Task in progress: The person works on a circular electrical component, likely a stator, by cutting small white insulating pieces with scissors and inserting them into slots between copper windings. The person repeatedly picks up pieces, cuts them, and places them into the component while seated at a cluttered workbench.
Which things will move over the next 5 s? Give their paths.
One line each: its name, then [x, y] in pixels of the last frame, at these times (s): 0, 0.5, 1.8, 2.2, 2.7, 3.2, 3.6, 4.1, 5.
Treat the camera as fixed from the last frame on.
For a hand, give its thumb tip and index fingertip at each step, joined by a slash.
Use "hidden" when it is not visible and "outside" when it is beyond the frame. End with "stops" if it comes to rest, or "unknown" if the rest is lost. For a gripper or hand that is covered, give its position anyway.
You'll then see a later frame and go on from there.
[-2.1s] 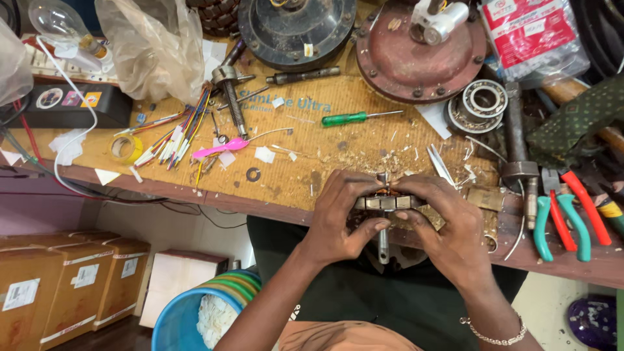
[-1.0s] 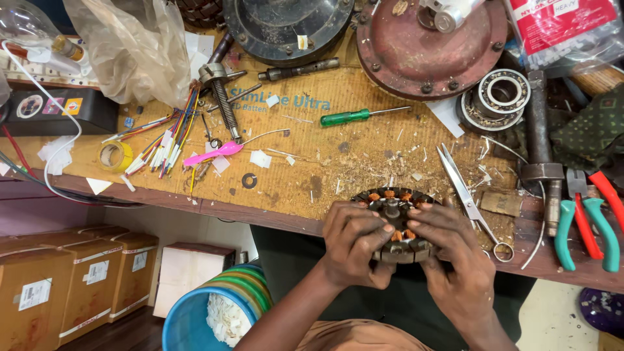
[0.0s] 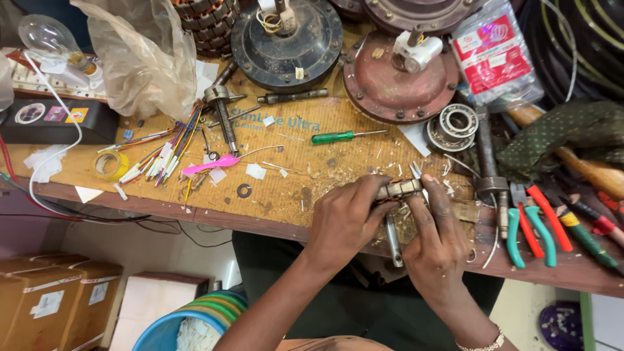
round stator with copper windings and shaft: [392, 191] [389, 193] [371, 194] [376, 182] [366, 184] stops
silver scissors: [435, 211] [435, 211] [435, 211] [435, 211] [448, 210] [459, 219] [459, 225] [391, 284] [335, 291]
small white insulating paper piece: hidden hidden hidden hidden hidden hidden [247, 193] [248, 227] [313, 259]
left hand: [394, 203]/[385, 181] [375, 210]/[382, 186] [365, 204]/[379, 176] [368, 209]/[385, 178] [283, 180]/[269, 153] [248, 205]/[227, 178] [263, 219]/[243, 192] [247, 230]/[245, 222] [308, 256]/[311, 256]
right hand: [427, 220]/[415, 195] [422, 230]/[407, 194] [392, 211]/[389, 202] [457, 247]/[472, 233] [460, 246]/[474, 238] [466, 255]/[478, 240] [465, 270]/[482, 246] [370, 302]/[369, 296] [348, 342]/[334, 314]

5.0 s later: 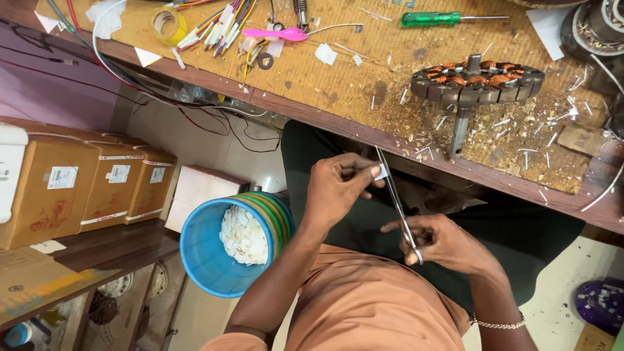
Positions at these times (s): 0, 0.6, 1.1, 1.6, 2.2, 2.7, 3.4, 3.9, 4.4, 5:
silver scissors: [400, 211] [399, 206] [413, 202] [418, 207] [409, 206] [424, 213] [570, 140] stops
small white insulating paper piece: [381, 173] [379, 170] [378, 156] [389, 163] [394, 162] [388, 158] [410, 183] [431, 192] [437, 203] [436, 192]
left hand: [377, 168]/[379, 169] [376, 166]/[377, 170] [375, 159]/[377, 151] [381, 161]/[382, 152] [388, 158]/[387, 155] [380, 155]/[381, 151] [404, 179]/[403, 175] [426, 189]/[425, 188] [423, 202]/[425, 199] [430, 191]/[431, 191]
right hand: [398, 263]/[386, 234] [402, 258]/[389, 234] [403, 255]/[394, 228] [403, 260]/[393, 216] [407, 261]/[393, 230] [415, 258]/[411, 231] [595, 176]/[595, 145] [440, 204]/[450, 189] [448, 218]/[454, 204] [442, 201]/[450, 189]

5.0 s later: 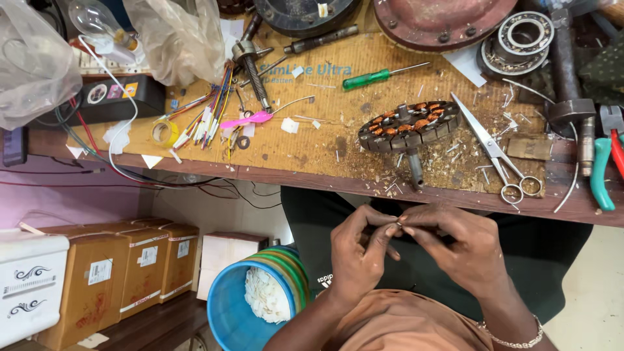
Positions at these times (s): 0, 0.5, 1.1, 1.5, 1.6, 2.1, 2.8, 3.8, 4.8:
small white insulating paper piece: [399, 222] [413, 219] [414, 221] [414, 227] [417, 228] [413, 228] [405, 217] [422, 251] [437, 249]
left hand: [392, 223]/[394, 222] [407, 223]/[406, 213] [407, 226]/[408, 218] [407, 232]/[407, 226] [410, 234]/[411, 229] [408, 232]/[410, 228] [399, 224]/[391, 219] [418, 266]/[422, 241] [429, 255]/[432, 242]
right hand: [408, 229]/[411, 216] [419, 220]/[421, 213] [418, 222]/[422, 210] [420, 230]/[426, 221] [423, 235]/[430, 228] [417, 242]/[422, 230] [415, 220]/[420, 206] [432, 246]/[432, 247] [440, 245]/[439, 245]

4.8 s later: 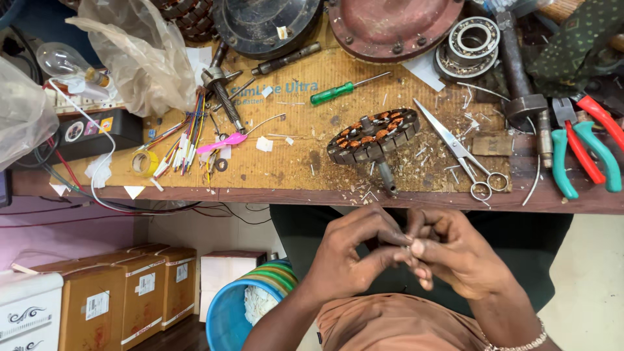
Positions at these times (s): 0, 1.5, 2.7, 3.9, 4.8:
small white insulating paper piece: [409, 248] [392, 146] [396, 131] [386, 133] [390, 140]
left hand: [401, 255]/[402, 242] [379, 147]/[379, 111] [382, 142]/[386, 106] [378, 144]/[382, 110] [379, 152]/[384, 117]
right hand: [413, 244]/[414, 243] [400, 144]/[404, 141] [408, 131]/[409, 128] [397, 139]/[399, 128] [404, 142]/[394, 132]

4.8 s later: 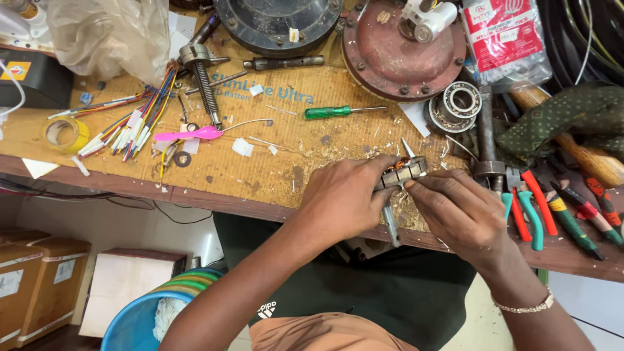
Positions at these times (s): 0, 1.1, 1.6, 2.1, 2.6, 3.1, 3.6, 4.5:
round stator with copper windings and shaft: [389, 175] [384, 169] [388, 160] [387, 160] [387, 160] [379, 189] [375, 182] [366, 166]
small white insulating paper piece: [403, 185] [397, 175] [398, 166] [403, 166] [399, 166] [389, 200] hidden hidden
left hand: [384, 192]/[392, 158] [388, 181]/[390, 157] [392, 176]/[387, 164] [394, 173]/[387, 162] [392, 176]/[385, 166] [375, 204]/[384, 175] [357, 202]/[372, 169] [358, 188]/[355, 155]
right hand: [413, 189]/[412, 180] [418, 189]/[404, 172] [415, 177]/[409, 167] [419, 168]/[413, 165] [416, 165]/[410, 164] [396, 196]/[406, 183] [385, 194]/[388, 164] [375, 182]/[384, 153]

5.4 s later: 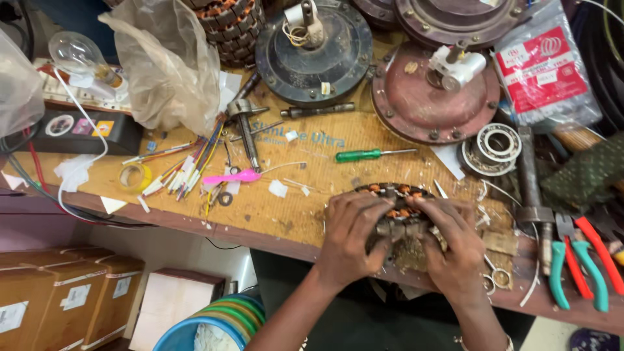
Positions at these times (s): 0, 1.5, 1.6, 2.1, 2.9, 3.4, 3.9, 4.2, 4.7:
round stator with copper windings and shaft: [397, 211] [409, 225] [406, 228] [405, 225] [398, 235] [399, 228] stops
silver scissors: [468, 236] [468, 236] [468, 236] [468, 236] [468, 236] [468, 236] [462, 263] [471, 302] [424, 346]
small white insulating paper piece: hidden hidden hidden hidden hidden [260, 197] [244, 253] [285, 259] [392, 308]
left hand: [387, 236]/[388, 202] [376, 238]/[408, 214] [377, 242]/[412, 216] [387, 235]/[424, 214] [385, 247]/[406, 220] [267, 218]/[257, 196] [238, 250]/[241, 253] [284, 263]/[282, 255] [388, 303]/[394, 296]
right hand: [423, 231]/[419, 198] [423, 265]/[426, 249] [418, 262]/[422, 244] [432, 255]/[423, 240] [430, 272]/[419, 253] [473, 278]/[485, 267] [465, 312]/[484, 273] [477, 343]/[492, 304] outside

